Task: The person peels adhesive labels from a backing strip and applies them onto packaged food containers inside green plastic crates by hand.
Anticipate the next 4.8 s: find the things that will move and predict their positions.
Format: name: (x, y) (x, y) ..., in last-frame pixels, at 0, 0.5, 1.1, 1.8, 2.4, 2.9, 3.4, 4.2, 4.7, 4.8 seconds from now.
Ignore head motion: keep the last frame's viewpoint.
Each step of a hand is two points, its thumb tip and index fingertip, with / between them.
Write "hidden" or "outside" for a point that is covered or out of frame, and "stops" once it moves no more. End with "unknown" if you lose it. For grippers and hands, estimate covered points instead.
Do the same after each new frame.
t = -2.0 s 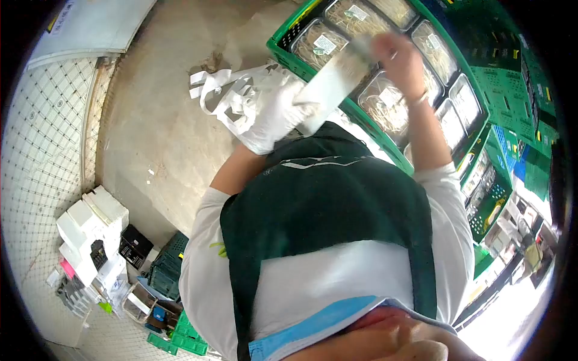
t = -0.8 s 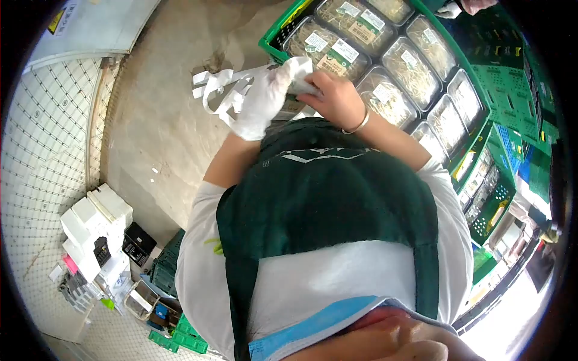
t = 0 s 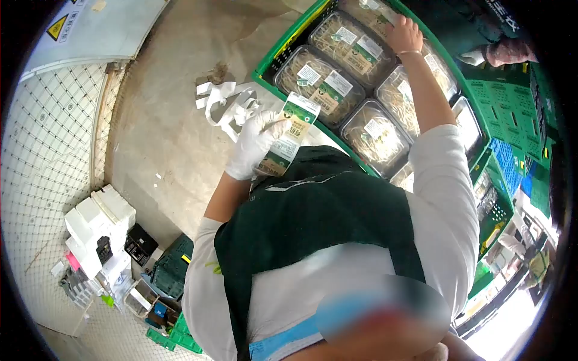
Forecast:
label backing strip: (289, 134) (343, 136) (374, 147) (360, 166) (367, 196) (325, 189) (388, 219) (416, 234) (414, 219) (414, 217)
green and tan product label: hidden (355, 125) (440, 85) (440, 85) (440, 85) hidden hidden hidden hidden hidden
green and tan product label: hidden hidden hidden hidden (377, 178) (389, 148) stops
green and tan product label: hidden hidden hidden hidden hidden hidden (420, 210) (443, 227) stops
green and tan product label: hidden hidden hidden hidden hidden hidden hidden (427, 229) (449, 170) (449, 170)
left hand: (286, 124)/(289, 119) (346, 133)/(342, 132) (366, 153)/(368, 145) (359, 166)/(358, 163) (379, 194)/(372, 191) (320, 195)/(326, 181) (385, 220)/(378, 217) (424, 231)/(422, 225) (411, 219)/(414, 211) (406, 218)/(409, 212)
right hand: (386, 25)/(399, 14) (354, 138)/(355, 126) (436, 98)/(454, 90) (419, 117)/(428, 106) (385, 189)/(390, 179) (397, 160)/(418, 150) (433, 207)/(438, 203) (433, 228)/(435, 223) (441, 194)/(450, 176) (432, 219)/(436, 205)

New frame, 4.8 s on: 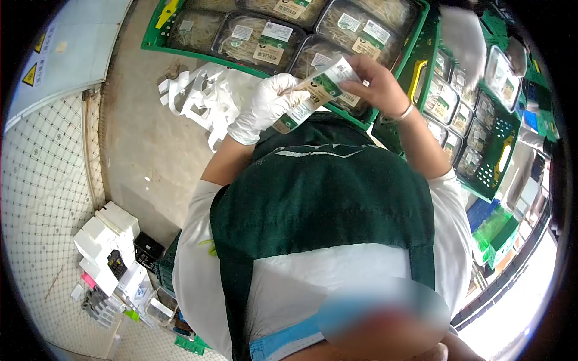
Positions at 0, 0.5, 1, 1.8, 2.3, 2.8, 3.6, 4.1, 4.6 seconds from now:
label backing strip: (314, 92) (306, 81) (261, 77) (134, 93) (149, 65) (158, 56) (152, 57) (149, 57) (165, 70)
green and tan product label: (332, 78) (389, 3) outside hidden hidden hidden hidden hidden hidden
green and tan product label: hidden hidden (279, 62) (200, 28) stops
green and tan product label: hidden hidden hidden hidden (176, 43) outside stops
left hand: (302, 98)/(307, 89) (302, 83)/(302, 86) (252, 89)/(257, 77) (130, 99)/(135, 90) (148, 64)/(148, 68) (150, 59)/(156, 56) (146, 68)/(152, 63) (147, 60)/(154, 50) (168, 54)/(174, 51)
right hand: (344, 84)/(341, 65) outside (282, 68)/(280, 54) (197, 23)/(204, 7) (155, 37)/(160, 32) (202, 2)/outside outside outside outside

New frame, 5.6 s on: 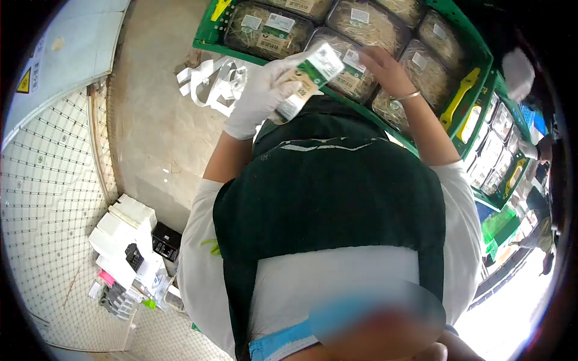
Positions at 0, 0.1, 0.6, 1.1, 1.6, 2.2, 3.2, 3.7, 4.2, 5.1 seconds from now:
label backing strip: (305, 81) (319, 89) (319, 76) (337, 78) (329, 72) (366, 85) (374, 104) (384, 141) (401, 148) (360, 147)
green and tan product label: hidden (338, 75) (388, 29) (388, 34) (388, 34) (388, 34) (388, 34) (388, 34) hidden hidden
green and tan product label: hidden hidden hidden hidden hidden hidden (383, 105) (433, 76) (441, 95) (441, 95)
green and tan product label: hidden hidden hidden hidden hidden hidden hidden hidden (441, 195) (423, 138)
left hand: (298, 84)/(302, 69) (314, 89)/(316, 81) (308, 76)/(307, 77) (335, 77)/(337, 64) (322, 76)/(319, 79) (373, 75)/(363, 72) (381, 114)/(382, 99) (371, 145)/(373, 137) (403, 155)/(406, 134) (352, 150)/(354, 138)
right hand: (359, 63)/(362, 51) (348, 81)/(346, 63) (389, 25)/(395, 12) (355, 79)/(352, 64) (403, 6)/outside (379, 82)/(382, 73) (378, 111)/(382, 99) (438, 81)/(445, 72) (408, 148)/(410, 134) (414, 118)/(419, 99)

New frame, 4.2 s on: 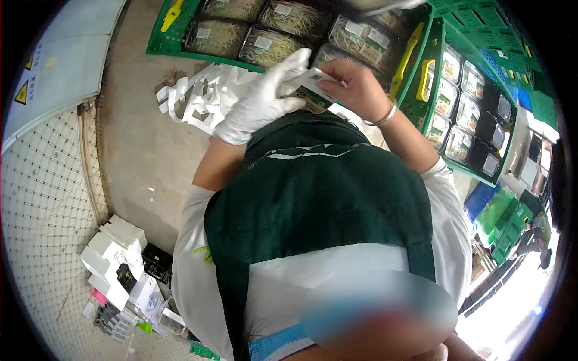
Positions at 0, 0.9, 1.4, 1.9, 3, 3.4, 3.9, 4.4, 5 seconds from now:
label backing strip: (312, 88) (277, 105) (275, 102) (185, 104) (175, 68) (176, 51) (173, 50) (193, 36) (230, 37)
green and tan product label: (320, 81) (349, 82) (349, 83) hidden hidden hidden hidden hidden hidden
green and tan product label: hidden hidden hidden (216, 25) (221, 38) stops
green and tan product label: hidden hidden hidden hidden hidden hidden hidden (206, 22) outside
left hand: (313, 93)/(314, 73) (268, 108)/(270, 97) (273, 93)/(277, 87) (180, 105)/(182, 99) (167, 74)/(170, 76) (173, 61)/(176, 54) (166, 56)/(170, 59) (184, 39)/(187, 29) (215, 54)/(217, 50)
right hand: (320, 87)/(320, 73) (360, 85)/(361, 65) (355, 52)/(359, 27) (216, 21)/(223, 11) (239, 5)/outside (183, 36)/(184, 32) outside (208, 25)/(207, 17) outside

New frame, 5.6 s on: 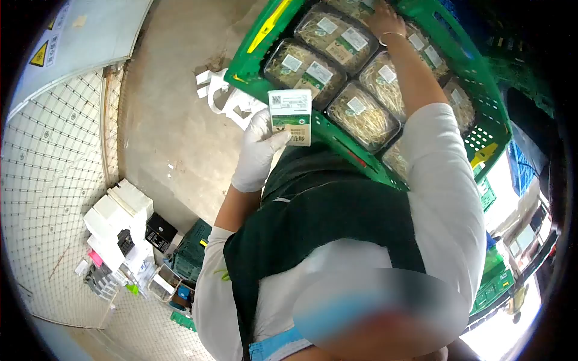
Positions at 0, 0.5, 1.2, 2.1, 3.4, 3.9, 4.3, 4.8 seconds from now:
label backing strip: (290, 119) (348, 138) (350, 165) (344, 166) (385, 188) (366, 163) (385, 180) (352, 147)
green and tan product label: hidden (365, 121) (401, 93) stops
green and tan product label: hidden hidden (363, 145) hidden (393, 146) stops
green and tan product label: hidden hidden hidden (363, 153) (426, 180) stops
green and tan product label: hidden hidden hidden hidden (397, 171) (440, 136) stops
left hand: (290, 130)/(292, 111) (340, 137)/(334, 132) (341, 168)/(345, 152) (338, 170)/(342, 155) (397, 186)/(394, 177) (356, 164)/(354, 160) (393, 174)/(395, 167) (341, 155)/(336, 155)
right hand: (365, 18)/(377, 5) (376, 121)/(376, 111) (377, 158)/(378, 145) (382, 155)/(377, 141) (398, 188)/(404, 180) (443, 142)/(452, 131) (395, 182)/(400, 171) (466, 115)/(475, 103)

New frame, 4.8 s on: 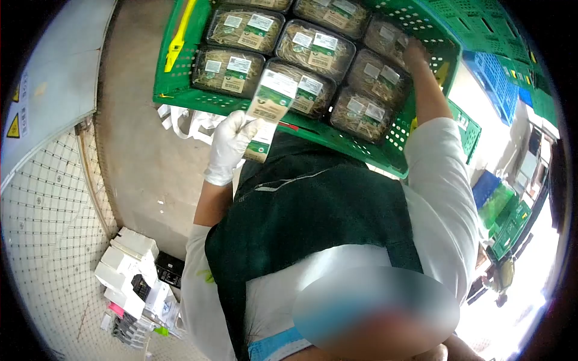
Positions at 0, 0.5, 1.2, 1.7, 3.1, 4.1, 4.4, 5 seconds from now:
label backing strip: (267, 113) (263, 119) (290, 261) (366, 276) (442, 226) (468, 205) (473, 205) (476, 205)
green and tan product label: hidden hidden hidden (375, 278) (465, 181) (470, 177) stops
left hand: (258, 124)/(256, 127) (251, 136)/(253, 132) (284, 254)/(286, 244) (370, 275)/(374, 272) (444, 224)/(446, 219) (466, 208)/(468, 197) (475, 199)/(474, 197) (478, 200)/(480, 192)
right hand: (405, 48)/(410, 33) (393, 53)/(412, 42) (312, 274)/(303, 261) (369, 276)/(374, 270) (460, 181)/(471, 169) (484, 168)/(491, 153) (487, 195)/(488, 193) (485, 182)/(486, 169)

